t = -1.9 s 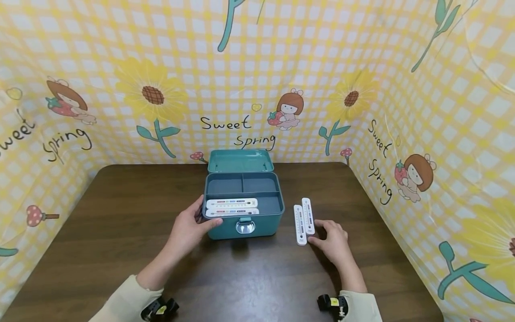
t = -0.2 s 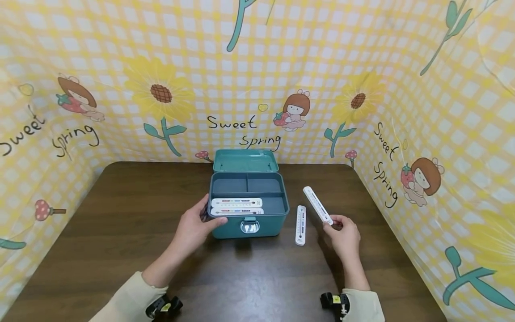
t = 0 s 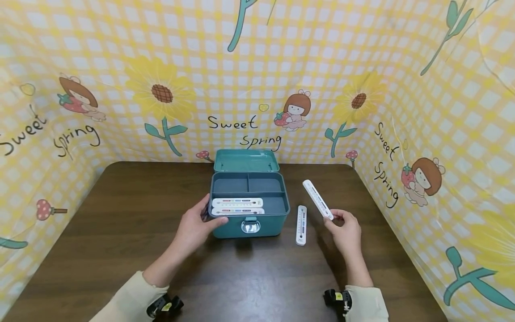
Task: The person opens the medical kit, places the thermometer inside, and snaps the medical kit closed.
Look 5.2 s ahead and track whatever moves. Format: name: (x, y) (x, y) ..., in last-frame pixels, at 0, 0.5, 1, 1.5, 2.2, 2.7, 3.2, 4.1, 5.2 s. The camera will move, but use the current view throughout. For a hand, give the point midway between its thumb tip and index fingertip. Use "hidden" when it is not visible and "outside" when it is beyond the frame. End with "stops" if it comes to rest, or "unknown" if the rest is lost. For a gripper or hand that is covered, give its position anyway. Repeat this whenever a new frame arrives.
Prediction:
thermometer in white case: (318, 200) (311, 190) (303, 189) (294, 194) (281, 202) (280, 203) (276, 205) (257, 206) (242, 209)
right hand: (318, 215) (315, 205) (310, 200) (303, 200) (292, 199) (289, 201) (286, 202) (268, 204) (255, 208)

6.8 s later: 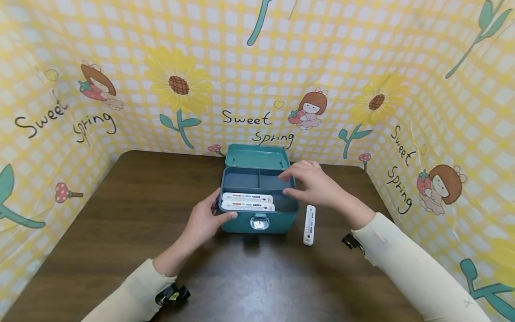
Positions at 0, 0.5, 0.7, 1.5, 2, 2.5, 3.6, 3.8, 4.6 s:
thermometer in white case: (309, 224) (309, 224) (309, 224) (309, 224) (311, 224) (312, 223) (324, 199) (324, 196) (312, 187)
right hand: (272, 186) (300, 186) (307, 191) (310, 218) (300, 230) (301, 237) (322, 216) (324, 212) (319, 196)

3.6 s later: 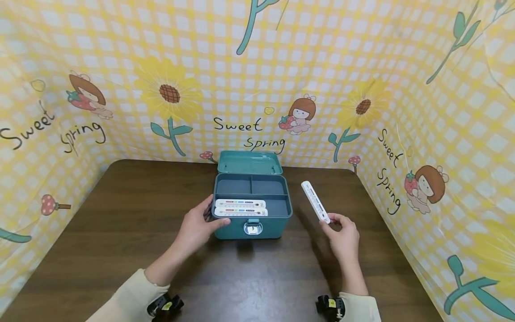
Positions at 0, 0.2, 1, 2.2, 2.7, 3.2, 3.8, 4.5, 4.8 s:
thermometer in white case: (315, 202) (315, 199) (303, 191) (279, 200) (271, 199) (259, 201) (250, 203) (241, 202) (241, 202)
right hand: (315, 219) (316, 215) (311, 199) (288, 198) (281, 197) (271, 201) (261, 204) (253, 205) (256, 202)

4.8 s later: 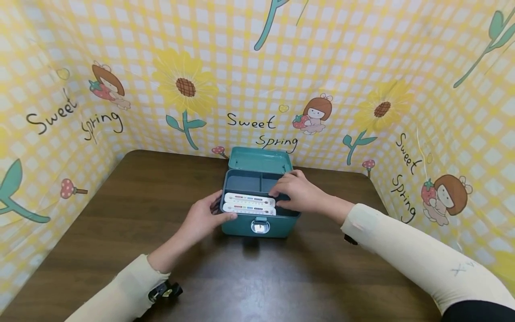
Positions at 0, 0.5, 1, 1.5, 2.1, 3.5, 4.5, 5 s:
left hand: (223, 200) (221, 186) (219, 168) (220, 166) (221, 166) (222, 163) (217, 166) (218, 174)
right hand: (265, 200) (274, 188) (283, 172) (284, 175) (283, 172) (287, 170) (295, 174) (293, 183)

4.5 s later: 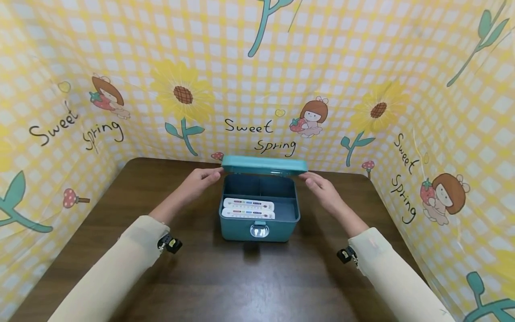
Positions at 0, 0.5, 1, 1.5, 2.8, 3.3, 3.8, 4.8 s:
left hand: (215, 171) (216, 179) (215, 193) (217, 195) (225, 196) stops
right hand: (293, 177) (290, 185) (288, 201) (288, 203) (291, 202) (274, 211) (252, 218) (252, 209)

